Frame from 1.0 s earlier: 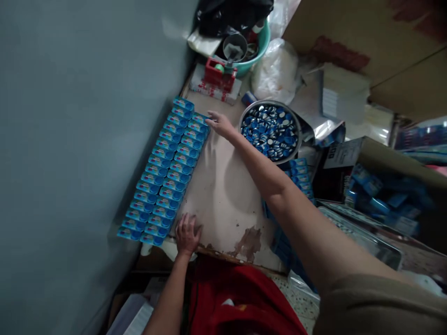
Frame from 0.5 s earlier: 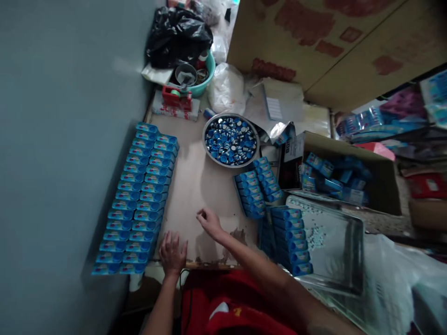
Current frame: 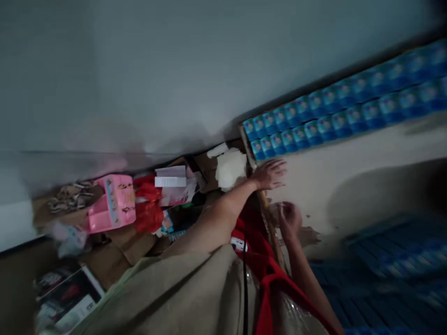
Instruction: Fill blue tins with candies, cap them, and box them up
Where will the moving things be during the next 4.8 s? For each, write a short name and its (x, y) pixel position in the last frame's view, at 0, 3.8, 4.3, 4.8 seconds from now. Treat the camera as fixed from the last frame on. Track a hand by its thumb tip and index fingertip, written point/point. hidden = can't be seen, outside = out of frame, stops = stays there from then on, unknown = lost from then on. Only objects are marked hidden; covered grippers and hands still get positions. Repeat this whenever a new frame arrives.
stack of translucent cream sheets: (231, 168) (446, 176) (405, 162) (379, 154)
right hand: (279, 202)/(282, 203) (438, 200)/outside unknown

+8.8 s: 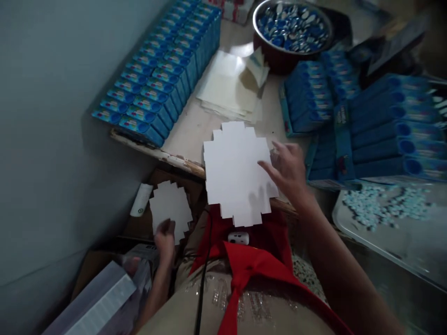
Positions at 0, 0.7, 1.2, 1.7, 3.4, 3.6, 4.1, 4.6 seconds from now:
stack of white die-cut box blanks: (239, 173) (246, 178) (260, 199) stops
blue and white cardboard display box: hidden (238, 173) (236, 188) (244, 190) (231, 164) (237, 158) (237, 153) (236, 153)
right hand: (257, 162)/(267, 143) (251, 136)/(253, 136) (264, 150)/(262, 144) (252, 155)/(245, 157) (263, 145)/(264, 146) (274, 158)/(274, 162) (259, 165)/(249, 159) (257, 161)/(251, 165)

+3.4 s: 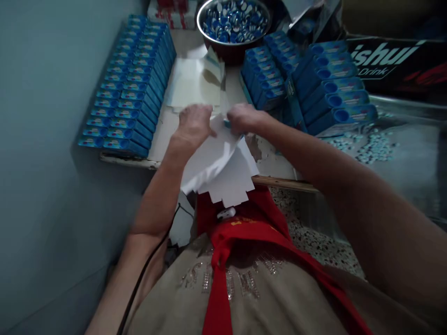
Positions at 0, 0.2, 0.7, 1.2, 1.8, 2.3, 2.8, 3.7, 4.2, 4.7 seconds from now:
blue and white cardboard display box: (212, 156) (213, 150) (212, 145) (212, 145) (211, 145) (213, 148) (216, 152) (217, 149) (219, 150) (221, 157)
left hand: (217, 136)/(212, 127) (226, 161)/(222, 157) (224, 153)/(218, 157) (225, 154)/(223, 158) (219, 162)/(216, 159) (216, 160)/(211, 160) (215, 141)/(216, 140) (209, 161)/(206, 158) (213, 166)/(209, 165) (216, 165)/(208, 167)
right hand: (236, 132)/(236, 133) (247, 141)/(248, 145) (233, 150)/(225, 148) (231, 148)/(228, 152) (232, 158)/(228, 161) (224, 157)/(229, 156) (239, 145)/(233, 151) (221, 158)/(218, 150) (223, 162)/(222, 160) (224, 169)/(226, 169)

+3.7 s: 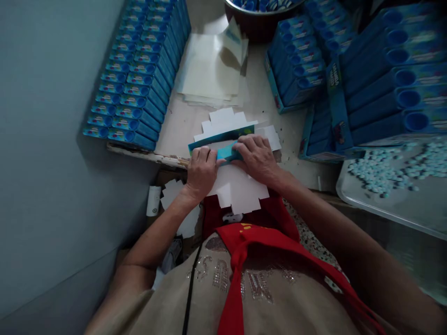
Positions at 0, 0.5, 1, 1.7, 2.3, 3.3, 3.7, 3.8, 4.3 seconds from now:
blue and white cardboard display box: (230, 146) (233, 147) (234, 156) (233, 154) (246, 179) (257, 191) (255, 185) (256, 186) (252, 187)
left hand: (221, 159)/(218, 155) (225, 165)/(220, 163) (229, 165)/(219, 165) (225, 140)/(228, 136) (221, 151)/(224, 142) (250, 161)/(253, 161) (248, 158)/(240, 144) (244, 157)/(238, 148) (245, 159)/(247, 152)
right hand: (234, 157)/(231, 148) (237, 161)/(235, 159) (237, 169)/(239, 169) (249, 125)/(246, 115) (254, 156)/(242, 141) (267, 162)/(258, 154) (263, 160)/(259, 144) (263, 160)/(265, 142) (262, 156)/(255, 153)

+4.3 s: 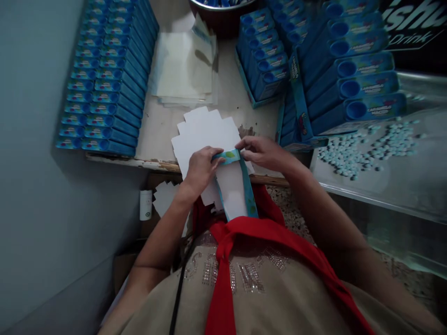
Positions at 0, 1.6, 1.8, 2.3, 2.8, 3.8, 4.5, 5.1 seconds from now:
blue and white cardboard display box: (233, 184) (285, 8) (274, 32) stops
blue and white cardboard display box: hidden (213, 159) (212, 159) (211, 165) (219, 171) (226, 168) (240, 165) (232, 167)
left hand: (223, 159)/(225, 151) (191, 141)/(182, 121) (179, 130)/(177, 123) (163, 131)/(182, 120) (190, 144)/(195, 123) (200, 124)/(199, 123) (208, 131)/(216, 126) (214, 136)/(212, 136)
right hand: (238, 154)/(232, 152) (210, 78)/(220, 101) (214, 130)/(220, 114) (225, 132)/(233, 119) (226, 131)/(221, 134) (226, 131)/(220, 122) (231, 128)/(223, 122) (225, 133)/(223, 132)

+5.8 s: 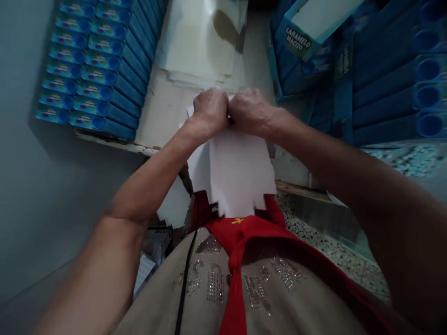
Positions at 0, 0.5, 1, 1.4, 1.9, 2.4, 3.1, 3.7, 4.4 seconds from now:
blue and white cardboard display box: (240, 163) (207, 150) (214, 148) (209, 150) (210, 147) (215, 144) (222, 154) (226, 141) (227, 145)
left hand: (228, 120)/(224, 116) (233, 165)/(232, 149) (218, 165)/(213, 169) (217, 164)/(211, 170) (224, 169)/(217, 163) (218, 168)/(216, 167) unknown

